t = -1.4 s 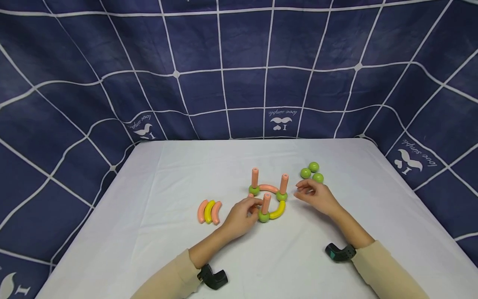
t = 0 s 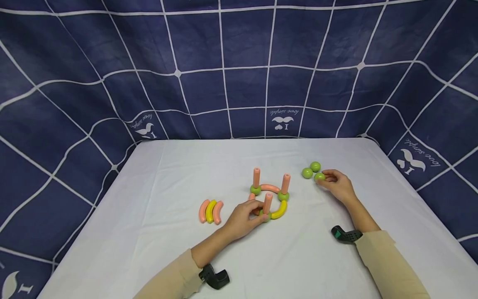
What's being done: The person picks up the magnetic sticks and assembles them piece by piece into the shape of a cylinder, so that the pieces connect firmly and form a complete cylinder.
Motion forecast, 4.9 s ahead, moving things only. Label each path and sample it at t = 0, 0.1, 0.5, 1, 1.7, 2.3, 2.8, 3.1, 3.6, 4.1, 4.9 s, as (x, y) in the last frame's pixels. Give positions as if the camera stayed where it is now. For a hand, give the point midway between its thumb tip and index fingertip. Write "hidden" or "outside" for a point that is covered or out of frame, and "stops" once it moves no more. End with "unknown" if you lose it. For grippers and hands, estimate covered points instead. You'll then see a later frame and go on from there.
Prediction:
green magnetic ball: (320, 178) (319, 178) (321, 178) (322, 177) (316, 176) (302, 178) (285, 185) (276, 189) (271, 192) stops
right hand: (320, 177) (320, 178) (322, 178) (322, 177) (315, 177) (301, 180) (282, 187) (273, 191) (267, 195) (265, 195) (268, 194)

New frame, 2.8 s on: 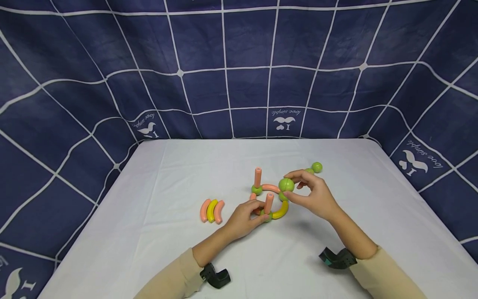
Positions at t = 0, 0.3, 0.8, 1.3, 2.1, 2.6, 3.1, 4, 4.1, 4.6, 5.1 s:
green magnetic ball: (286, 185) (277, 189) (273, 192) (270, 192) (269, 192) (269, 192) (268, 192) (263, 189) (263, 188) (261, 185) (258, 179)
left hand: (269, 216) (268, 217) (268, 216) (268, 217) (267, 217) (267, 216) (267, 216) (262, 211) (261, 210) (257, 206) (255, 203)
right hand: (284, 187) (274, 191) (268, 195) (266, 195) (270, 194) (293, 189) (282, 191) (282, 199) (282, 200) (285, 203) (286, 207)

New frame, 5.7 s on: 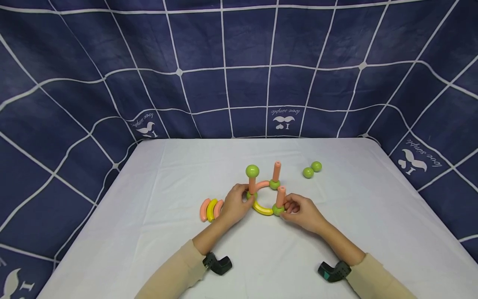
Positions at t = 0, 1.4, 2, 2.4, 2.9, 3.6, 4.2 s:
right hand: (280, 212) (264, 221) (266, 220) (294, 215) (316, 191) (325, 167) (318, 166)

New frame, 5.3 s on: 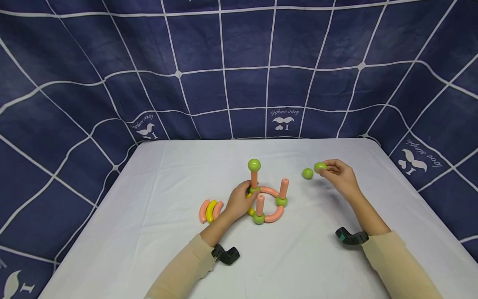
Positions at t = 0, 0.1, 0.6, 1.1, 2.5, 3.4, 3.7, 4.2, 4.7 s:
green magnetic ball: (320, 168) (318, 168) (307, 169) (288, 178) (261, 192) stops
left hand: (255, 190) (255, 190) (255, 190) (255, 190) (255, 189) (256, 189) (256, 189) (253, 188) (238, 196)
right hand: (321, 167) (318, 167) (307, 169) (287, 179) (258, 195) (287, 196) (279, 199) stops

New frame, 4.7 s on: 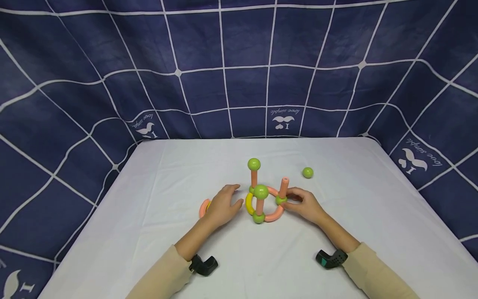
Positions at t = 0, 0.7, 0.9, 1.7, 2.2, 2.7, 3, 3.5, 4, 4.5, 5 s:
pink curved magnetic stick: (219, 208) (222, 208) (223, 208) (229, 197) (236, 187) (242, 180) (244, 176) stops
left hand: (238, 195) (219, 205) (220, 207) (232, 193) (239, 183) (243, 173) (245, 171) (247, 170) (242, 168) (250, 203) (260, 219)

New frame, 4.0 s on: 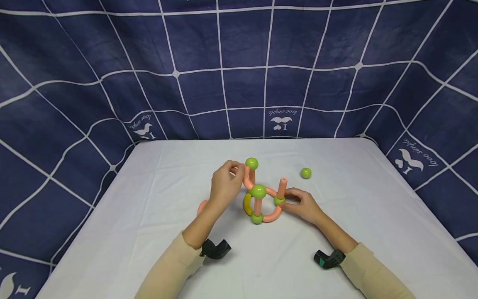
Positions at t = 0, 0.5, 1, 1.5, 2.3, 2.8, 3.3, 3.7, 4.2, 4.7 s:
magnetic ring assembly with three pink posts: (263, 201) (263, 201) (263, 201) (261, 198) (256, 193) stops
green magnetic ball: (252, 164) (252, 164) (252, 163) (258, 159) (265, 157) (268, 158) stops
green magnetic ball: (258, 192) (258, 192) (258, 192) (249, 184) (240, 173) (239, 168) stops
pink curved magnetic stick: (246, 178) (245, 177) (245, 177) (245, 168) (248, 159) (251, 156) stops
left hand: (240, 169) (248, 203) (258, 220) (248, 211) (238, 196) (237, 191) stops

